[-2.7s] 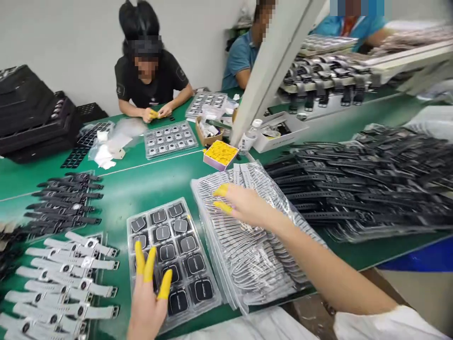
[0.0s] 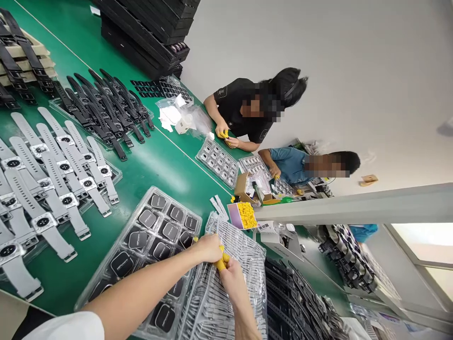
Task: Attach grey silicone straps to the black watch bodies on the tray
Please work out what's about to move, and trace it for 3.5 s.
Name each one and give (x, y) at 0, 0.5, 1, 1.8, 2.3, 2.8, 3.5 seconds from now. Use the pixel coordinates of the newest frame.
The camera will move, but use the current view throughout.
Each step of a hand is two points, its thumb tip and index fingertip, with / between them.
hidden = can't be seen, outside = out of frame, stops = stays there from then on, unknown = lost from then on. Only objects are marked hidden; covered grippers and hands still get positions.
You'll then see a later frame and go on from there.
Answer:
clear plastic bag: (230, 283) (228, 288) (227, 298) (242, 295) (235, 291) (229, 287) (335, 319)
pile of grey silicone straps: (228, 291) (226, 296) (225, 306) (237, 303) (231, 296) (226, 289) (260, 278)
left hand: (218, 255)/(219, 249) (229, 261)/(224, 261) (233, 260)/(228, 259) (226, 250)/(223, 250) (220, 246)/(223, 233) (229, 248)/(221, 229) (229, 235)/(229, 220)
right hand: (216, 261)/(217, 266) (219, 263)/(224, 269) (232, 264)/(234, 274) (275, 268)/(278, 286) (273, 284)/(272, 285) (266, 282)/(266, 291) (452, 326)/outside

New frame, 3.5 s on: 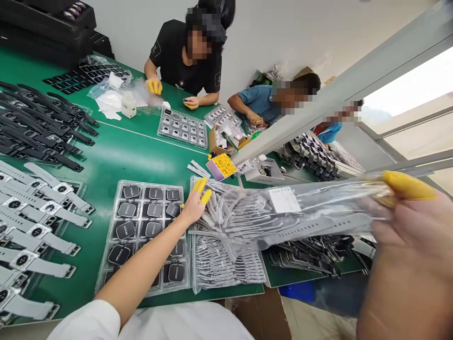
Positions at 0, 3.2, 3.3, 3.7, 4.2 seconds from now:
clear plastic bag: (294, 212) (271, 150) (277, 150) (269, 149) hidden
pile of grey silicone straps: (237, 212) (222, 214) stops
left hand: (208, 193)/(206, 181) (202, 205)/(204, 179) stops
right hand: (359, 176)/(373, 182) (308, 137)/(308, 138) (309, 137)/(309, 138) (320, 125)/(318, 124) unknown

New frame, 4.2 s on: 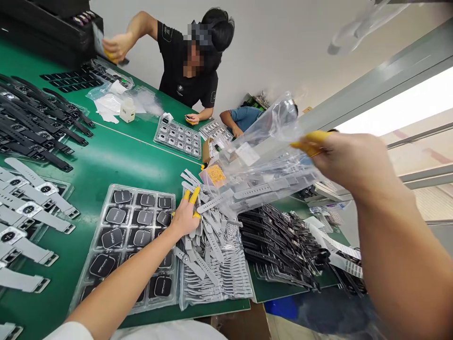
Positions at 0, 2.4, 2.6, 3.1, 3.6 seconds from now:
clear plastic bag: hidden (299, 153) (313, 147) (286, 156) (320, 155)
pile of grey silicone straps: (210, 225) hidden (206, 212) (201, 218) (206, 218)

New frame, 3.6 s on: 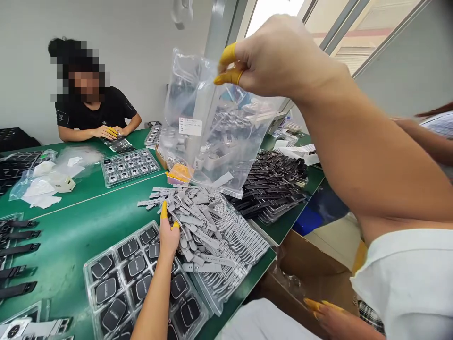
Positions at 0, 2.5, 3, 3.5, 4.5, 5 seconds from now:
clear plastic bag: (211, 127) (119, 234) (140, 222) (185, 195) (288, 190) (288, 211)
right hand: (216, 87)/(220, 84) (134, 249)/(137, 256) unknown

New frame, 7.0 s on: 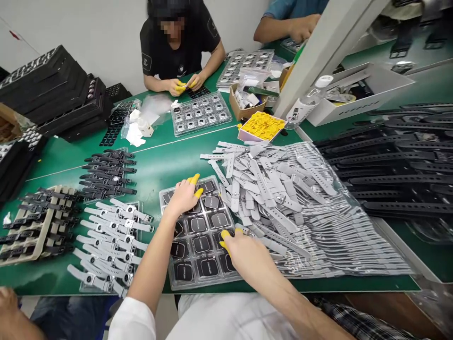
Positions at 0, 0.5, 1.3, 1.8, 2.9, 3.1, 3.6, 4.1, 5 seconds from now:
clear tray of black watch bodies: (200, 232) (190, 237) stops
black watch body: hidden hidden (215, 207) (209, 207) (210, 200) (203, 201) (183, 186) (209, 200) (212, 208)
grey silicone strap: hidden hidden (213, 225) (210, 217) (216, 211) (214, 210) (197, 208) (219, 211) (221, 214)
left hand: (200, 189)/(199, 177) (200, 195)/(200, 191) (209, 210)/(222, 199) (206, 212)/(220, 198) (207, 206)/(216, 196) (211, 203)/(209, 198) (192, 186)/(192, 181) (207, 204)/(218, 193) (212, 211)/(223, 198)
right hand: (236, 242)/(229, 243) (221, 249)/(221, 252) (212, 214)/(217, 221) (212, 210)/(213, 215) (213, 205)/(216, 213) (213, 203)/(211, 210) (214, 203)/(213, 208) (216, 203)/(218, 211) (216, 207)/(221, 215)

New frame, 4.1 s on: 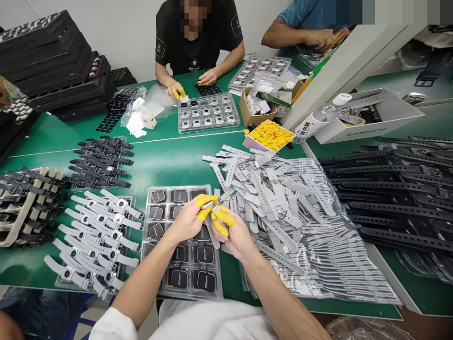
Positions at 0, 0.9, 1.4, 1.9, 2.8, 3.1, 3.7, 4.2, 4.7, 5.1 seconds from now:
black watch body: (208, 205) (211, 214) (206, 215) (197, 197) (199, 192) stops
grey silicone strap: (222, 221) (222, 223) (223, 224) (215, 217) (212, 199) stops
black watch body: hidden hidden hidden hidden hidden (178, 189) (199, 205) stops
grey silicone strap: hidden hidden hidden hidden (293, 225) (226, 217) (209, 219) (210, 218) stops
left hand: (205, 209)/(219, 199) (210, 217)/(223, 205) (199, 216)/(212, 199) (184, 192)/(192, 195) (179, 198)/(182, 197) (183, 194)/(185, 192) (195, 209)/(210, 198) (194, 210)/(210, 197) (199, 209)/(210, 196) (199, 210)/(207, 197)
right hand: (216, 210)/(217, 218) (216, 214)/(219, 222) (213, 225)/(216, 229) (253, 247)/(245, 238) (293, 214)/(305, 215) (231, 199)/(216, 209) (203, 211)/(204, 216) (202, 210)/(204, 216) (204, 205)/(208, 214) (204, 206)/(205, 212)

